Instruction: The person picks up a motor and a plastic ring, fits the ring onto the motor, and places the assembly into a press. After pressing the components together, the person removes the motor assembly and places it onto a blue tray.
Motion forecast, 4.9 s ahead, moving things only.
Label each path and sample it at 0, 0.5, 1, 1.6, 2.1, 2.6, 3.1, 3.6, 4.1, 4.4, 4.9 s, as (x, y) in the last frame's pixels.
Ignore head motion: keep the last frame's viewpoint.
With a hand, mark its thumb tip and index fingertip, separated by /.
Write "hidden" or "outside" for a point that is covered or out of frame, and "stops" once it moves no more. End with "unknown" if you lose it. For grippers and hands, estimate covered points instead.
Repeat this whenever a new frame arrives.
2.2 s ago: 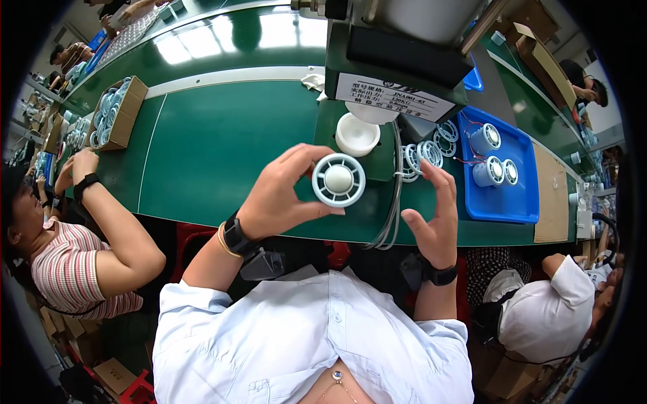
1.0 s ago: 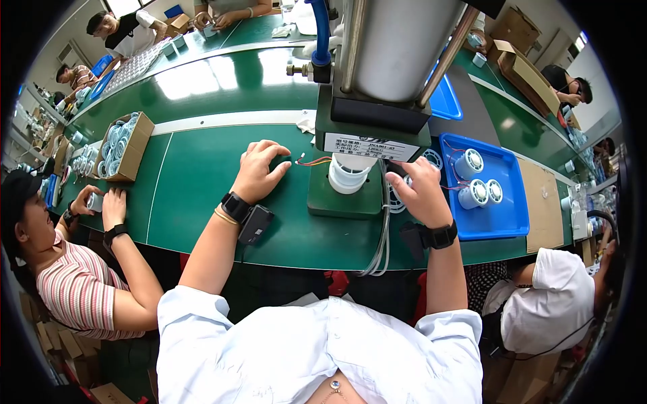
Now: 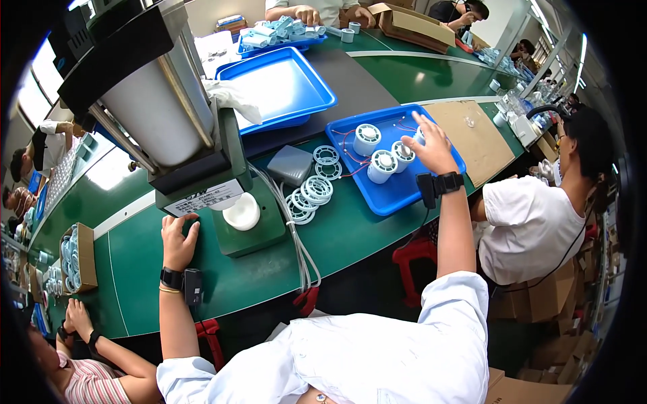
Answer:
light blue motor assembly: (422, 136) (435, 137) stops
light blue motor assembly: (367, 139) (397, 127) stops
light blue motor assembly: (382, 166) (404, 154) stops
light blue motor assembly: hidden hidden hidden hidden hidden hidden (113, 282) (125, 270) (185, 231) (241, 203) (250, 206)
left hand: (195, 225)/(193, 218) (199, 224)/(196, 217) (207, 222)/(205, 214) (211, 222)/(207, 213) (212, 222)/(208, 213) (213, 221)/(210, 214) (212, 223)/(208, 214) (138, 272)/(110, 251) (195, 245)/(177, 221) (249, 216)/(234, 185) (229, 215)/(220, 192)
right hand: (402, 145)/(415, 120) (390, 149)/(392, 125) (343, 175)/(339, 175) (342, 177)/(341, 180) (344, 174)/(343, 178) (344, 174)/(343, 177) (343, 175)/(341, 178) (341, 177)/(339, 179) (335, 179)/(332, 181) (336, 180)/(333, 182) (301, 191)/(294, 175)

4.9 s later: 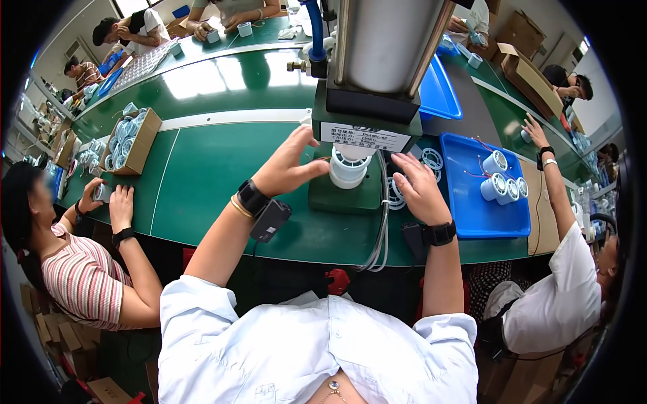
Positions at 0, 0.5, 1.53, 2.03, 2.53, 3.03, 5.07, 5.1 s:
light blue motor assembly: (349, 167) (348, 164) (484, 161) stops
light blue motor assembly: hidden hidden hidden hidden (117, 197) (117, 197) (339, 166) (341, 166)
left hand: (327, 165)/(324, 140) (293, 165)/(293, 144) (290, 167)/(291, 146) (295, 172)/(296, 148) (296, 172)/(298, 147) (238, 149)/(233, 125) (288, 170)/(289, 148) (288, 170)/(289, 147)
right hand: (397, 176)/(395, 159) (353, 172)/(357, 143) (425, 174)/(422, 168) (429, 178)/(426, 178) (433, 176)/(430, 176) (435, 177)/(433, 178) (331, 170)/(338, 143) (332, 169)/(339, 141)

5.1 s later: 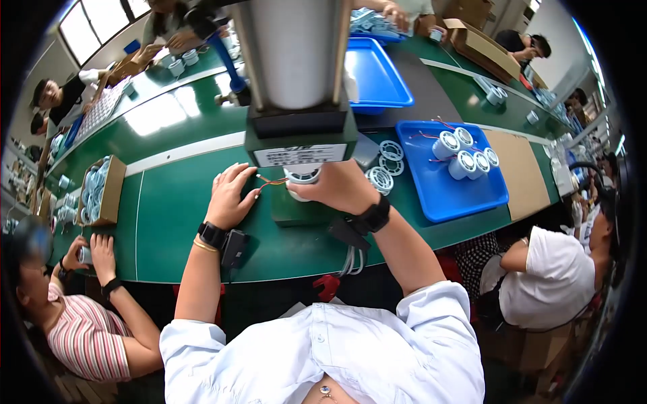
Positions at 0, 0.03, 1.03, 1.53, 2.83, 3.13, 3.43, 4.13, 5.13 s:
light blue motor assembly: (302, 181) (304, 180) (426, 143) (443, 149) stops
light blue motor assembly: hidden hidden hidden hidden (177, 203) (284, 168) (317, 171) (312, 179) (455, 168)
left hand: (256, 192)/(253, 169) (256, 192)/(253, 169) (256, 193)/(255, 168) (260, 194)/(264, 177) (189, 214)/(173, 192) (293, 188)/(276, 154) (323, 192)/(307, 157) (262, 191)/(251, 168) (256, 195)/(253, 169)
right hand: (294, 187)/(297, 158) (294, 186)/(297, 156) (412, 154)/(424, 129) (406, 161)/(405, 155) (402, 170)/(397, 176) (401, 169)/(395, 172) (397, 168)/(391, 170) (363, 179)/(362, 162) (449, 178)/(462, 156)

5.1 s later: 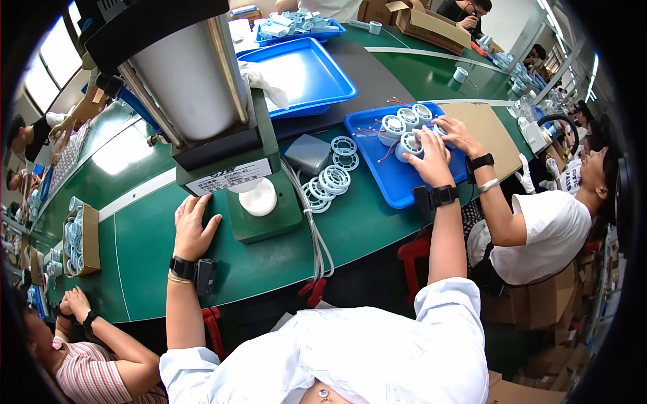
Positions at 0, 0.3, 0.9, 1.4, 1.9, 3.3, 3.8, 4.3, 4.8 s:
light blue motor assembly: hidden hidden (107, 278) (115, 268) (165, 224) (257, 193) (281, 166) (398, 147) (404, 136)
left hand: (215, 219)/(207, 194) (215, 217)/(205, 194) (225, 217)/(215, 195) (126, 265)/(104, 248) (183, 232)/(163, 212) (215, 210)/(207, 194) (208, 215)/(203, 195) stops
right hand: (405, 158)/(415, 132) (387, 145)/(386, 131) (352, 160)/(351, 164) (352, 159)/(351, 162) (347, 159)/(345, 163) (272, 194)/(274, 173) (264, 183)/(273, 146) (395, 158)/(402, 131) (387, 147)/(382, 143)

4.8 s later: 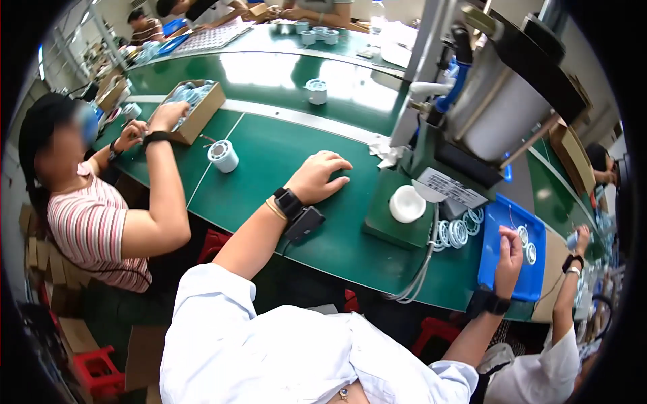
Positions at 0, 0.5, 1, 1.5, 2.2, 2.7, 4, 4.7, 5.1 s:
light blue motor assembly: (222, 156) (231, 160) (351, 172) (416, 197) (406, 201) (487, 206) (536, 249) stops
light blue motor assembly: hidden hidden hidden hidden hidden hidden (218, 156) (366, 174) (409, 195)
left hand: (344, 181)/(346, 164) (236, 172)/(227, 146) (342, 184)/(339, 156) (412, 212)/(412, 175) (342, 179)/(343, 158) (334, 180)/(339, 160) (282, 149)/(276, 134) (369, 195)/(365, 159) (411, 216)/(413, 178)
right hand: (504, 238)/(503, 232) (478, 234)/(475, 231) (478, 233)/(474, 232) (459, 222)/(457, 218) (439, 214)/(444, 198) (483, 207)/(496, 196) (468, 230)/(463, 231) (468, 228)/(463, 229) (465, 228)/(460, 227)

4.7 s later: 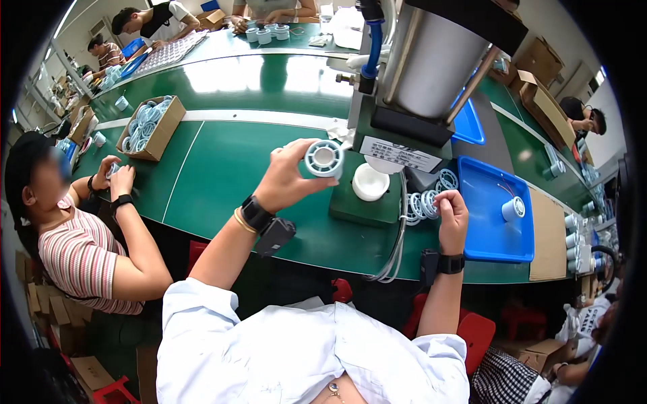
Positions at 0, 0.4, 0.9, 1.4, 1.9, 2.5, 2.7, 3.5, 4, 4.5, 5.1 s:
light blue motor assembly: (325, 160) (373, 173) (369, 183) (368, 182) (499, 206) (508, 207) stops
light blue motor assembly: hidden hidden hidden hidden hidden (160, 173) (160, 173) (307, 160) (376, 173) (369, 182) (452, 171)
left hand: (331, 181)/(322, 146) (378, 195)/(374, 156) (316, 167)/(311, 141) (314, 177)/(313, 152) (308, 176)/(310, 151) (317, 178)/(317, 154) (313, 175)/(310, 154) (316, 177)/(306, 146) (383, 190)/(372, 164) (302, 163)/(295, 141) (301, 172)/(300, 148)
right hand: (443, 198)/(437, 200) (439, 198)/(434, 198) (419, 198)/(419, 182) (369, 187)/(379, 165) (491, 207)/(507, 196) (443, 191)/(439, 188) (451, 195)/(447, 195) (447, 196)/(443, 194) (435, 192)/(432, 185) (417, 195)/(418, 178) (444, 179)/(461, 159)

